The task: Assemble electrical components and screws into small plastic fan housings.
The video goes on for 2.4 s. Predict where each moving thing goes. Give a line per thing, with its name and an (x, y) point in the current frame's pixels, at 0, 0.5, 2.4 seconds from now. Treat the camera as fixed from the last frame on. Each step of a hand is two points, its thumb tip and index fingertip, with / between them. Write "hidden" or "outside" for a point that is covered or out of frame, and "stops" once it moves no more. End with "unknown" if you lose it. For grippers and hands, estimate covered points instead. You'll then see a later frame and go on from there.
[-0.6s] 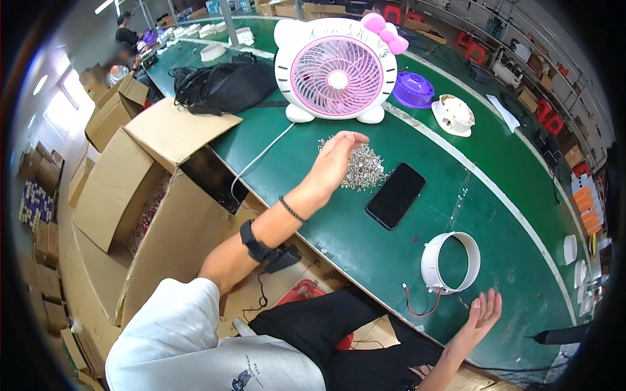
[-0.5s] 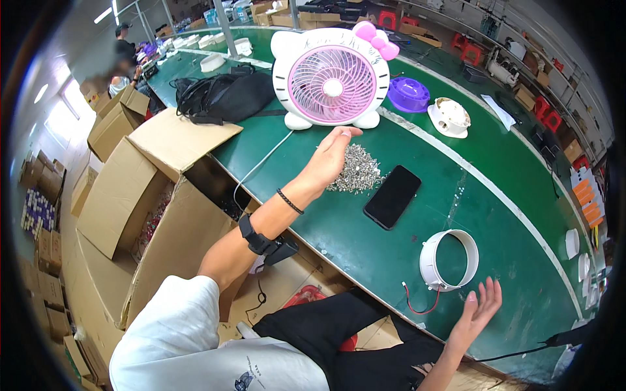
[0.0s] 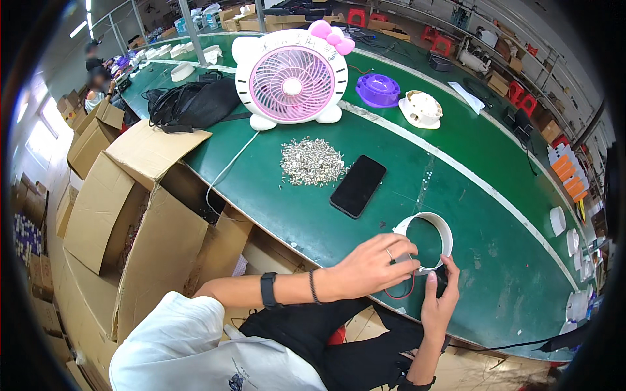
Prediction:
white plastic ring housing: (424, 241) (434, 243) (492, 151)
red and black wire with connector: (399, 297) (428, 244) (379, 190)
left hand: (403, 275)/(411, 264) (417, 225)/(419, 216) (371, 86)/(366, 84)
right hand: (434, 274)/(444, 257) (433, 273)/(452, 262) (443, 285)/(460, 279)

